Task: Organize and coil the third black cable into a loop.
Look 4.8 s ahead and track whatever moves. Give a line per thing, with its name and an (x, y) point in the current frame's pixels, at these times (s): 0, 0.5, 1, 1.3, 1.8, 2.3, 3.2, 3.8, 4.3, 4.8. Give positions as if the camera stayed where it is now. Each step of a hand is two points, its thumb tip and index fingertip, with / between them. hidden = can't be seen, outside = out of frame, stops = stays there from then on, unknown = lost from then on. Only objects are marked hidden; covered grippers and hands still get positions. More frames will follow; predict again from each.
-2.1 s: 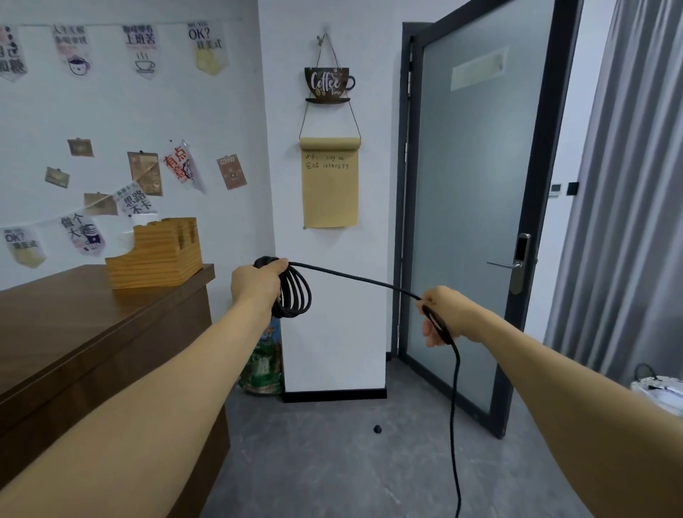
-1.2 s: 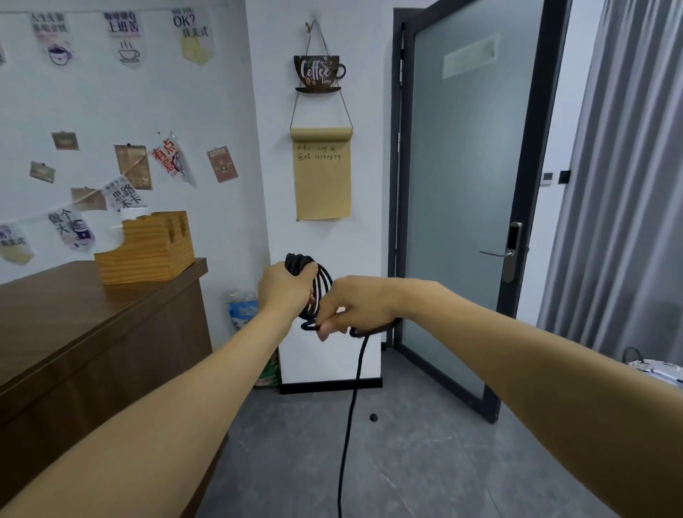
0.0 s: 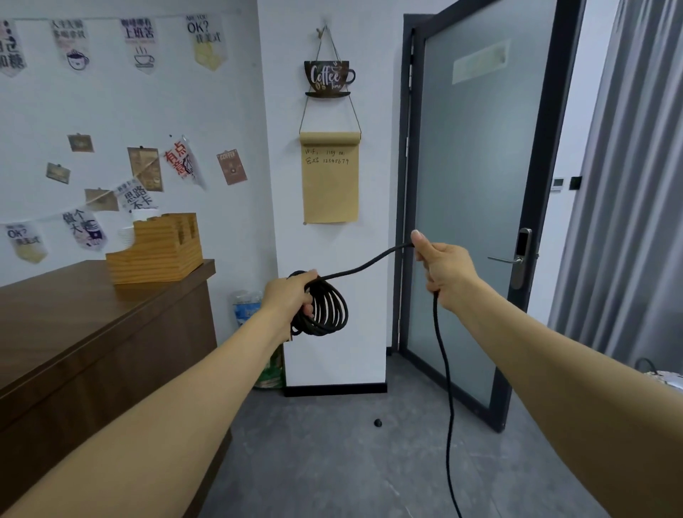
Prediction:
black cable: (322, 304) (333, 299) (269, 283) (285, 283) (297, 291) (304, 295) (336, 306) (327, 298) (333, 303) (340, 307)
left hand: (317, 272)/(312, 291) (329, 261)/(307, 283) (256, 245)/(249, 274) (281, 241)/(276, 276) (299, 253)/(286, 284) (309, 259)/(297, 287) (337, 272)/(330, 282) (320, 259)/(307, 280) (338, 265)/(327, 285) (338, 262)/(327, 290)
right hand: (410, 231)/(416, 260) (398, 256)/(404, 284) (413, 291)/(408, 292) (355, 299)/(349, 301) (349, 306)/(357, 312) (323, 304)/(330, 311) (317, 269)/(343, 280) (325, 279)/(325, 288) (336, 286)/(345, 294) (349, 293)/(356, 300)

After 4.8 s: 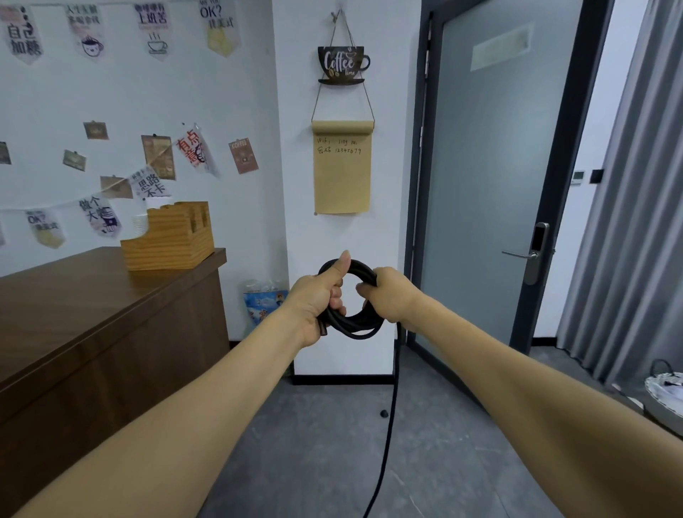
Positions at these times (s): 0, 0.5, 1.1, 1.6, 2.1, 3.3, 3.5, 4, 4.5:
black cable: (352, 299) (298, 289) (268, 281) (321, 308) (334, 307) (331, 304) (348, 303) (336, 311) (276, 299)
left hand: (351, 253)/(339, 282) (290, 251)/(280, 278) (251, 241)/(244, 272) (312, 248)/(312, 292) (340, 270)/(321, 294) (333, 251)/(330, 289) (337, 251)/(340, 282) (346, 280)/(335, 289) (274, 262)/(268, 287)
right hand: (361, 285)/(368, 293) (386, 285)/(390, 298) (384, 296)/(381, 306) (316, 265)/(323, 280) (340, 265)/(355, 277) (325, 275)/(331, 285) (327, 269)/(342, 276) (352, 270)/(365, 279) (411, 288)/(420, 299)

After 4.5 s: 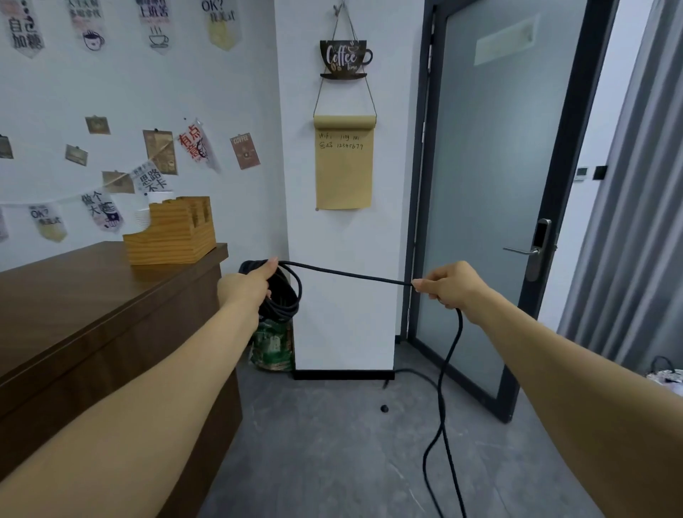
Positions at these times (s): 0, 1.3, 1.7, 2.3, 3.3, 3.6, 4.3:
black cable: (277, 292) (353, 305) (351, 303) (295, 291) (345, 305) (353, 303) (285, 299)
left hand: (276, 255)/(270, 281) (340, 253)/(350, 282) (360, 282)/(347, 287) (297, 261)/(286, 272) (345, 261)/(343, 286) (355, 261)/(347, 284) (289, 265)/(271, 283)
right hand: (412, 282)/(421, 293) (338, 264)/(348, 280) (341, 264)/(368, 274) (401, 280)/(408, 294) (337, 278)/(334, 281) (345, 278)/(355, 280) (411, 278)/(419, 287)

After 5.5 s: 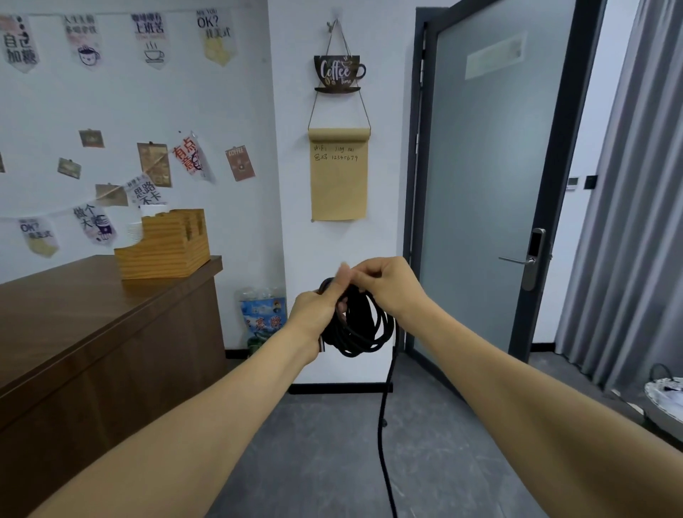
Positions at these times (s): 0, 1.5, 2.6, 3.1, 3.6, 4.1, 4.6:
black cable: (356, 318) (358, 302) (348, 299) (337, 297) (353, 289) (318, 285) (314, 288)
left hand: (354, 264)/(354, 300) (370, 280)/(354, 292) (336, 251)/(343, 281) (329, 250)/(334, 280) (360, 249)/(337, 278) (321, 248)/(301, 270) (315, 248)/(303, 252)
right hand: (346, 272)/(344, 282) (375, 293)/(383, 298) (385, 282)/(384, 293) (338, 291)/(341, 289) (358, 303)/(364, 290) (363, 274)/(361, 282) (371, 277)/(379, 298)

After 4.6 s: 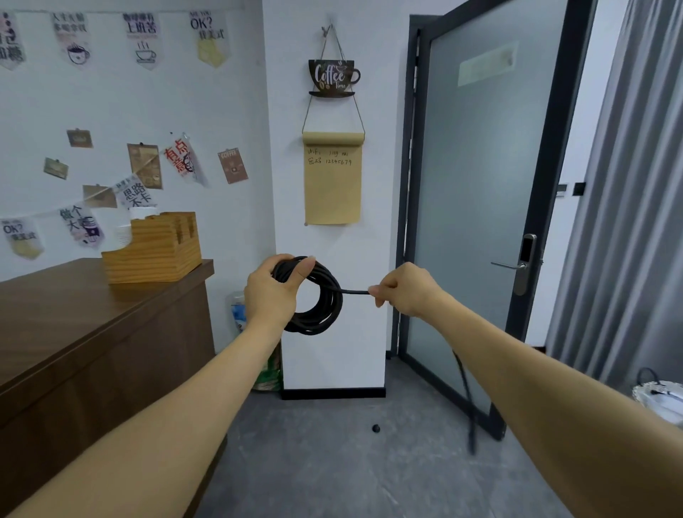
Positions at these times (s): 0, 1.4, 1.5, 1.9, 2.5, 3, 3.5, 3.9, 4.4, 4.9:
black cable: (309, 296) (348, 289) (347, 289) (340, 287) (304, 273) (313, 283) (326, 278) (329, 278) (354, 290) (345, 292)
left hand: (311, 255)/(298, 259) (343, 244)/(341, 262) (345, 246)/(339, 257) (349, 258)/(329, 249) (289, 238)/(276, 245) (278, 255)/(295, 276) (308, 255)/(305, 268) (312, 256)/(304, 284) (347, 279)/(344, 298) (351, 285)/(323, 284)
right hand: (368, 285)/(375, 306) (345, 296)/(361, 291) (346, 304)/(363, 292) (344, 315)/(358, 319) (344, 285)/(345, 308) (355, 280)/(349, 304) (330, 283)/(336, 293) (337, 278)/(341, 280) (359, 295)/(368, 288) (361, 298)/(383, 306)

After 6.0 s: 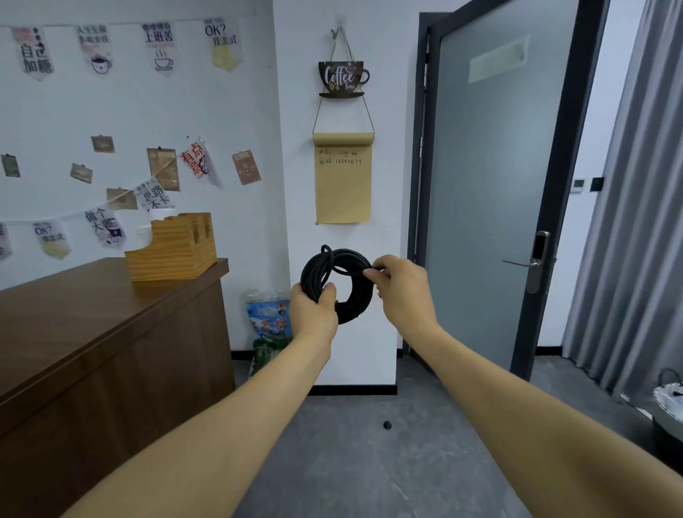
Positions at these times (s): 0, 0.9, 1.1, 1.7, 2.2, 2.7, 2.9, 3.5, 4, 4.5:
black cable: (337, 284) (358, 289) (355, 286) (362, 297) (364, 297) (365, 291) (367, 289) (355, 281) (351, 284) (348, 301)
left hand: (329, 283)/(322, 283) (348, 286)/(343, 289) (346, 284)/(341, 288) (354, 294)/(351, 300) (355, 285)/(349, 292) (354, 274)/(348, 282) (357, 272)/(350, 279) (345, 268)/(334, 273) (350, 273)/(333, 276) (342, 293)/(335, 296)
right hand: (369, 265)/(372, 270) (369, 285)/(372, 301) (367, 280)/(364, 290) (382, 281)/(397, 297) (382, 286)/(376, 290) (382, 280)/(373, 283) (382, 278)/(374, 280) (366, 281)/(371, 294) (371, 297)/(366, 295) (372, 307)/(385, 324)

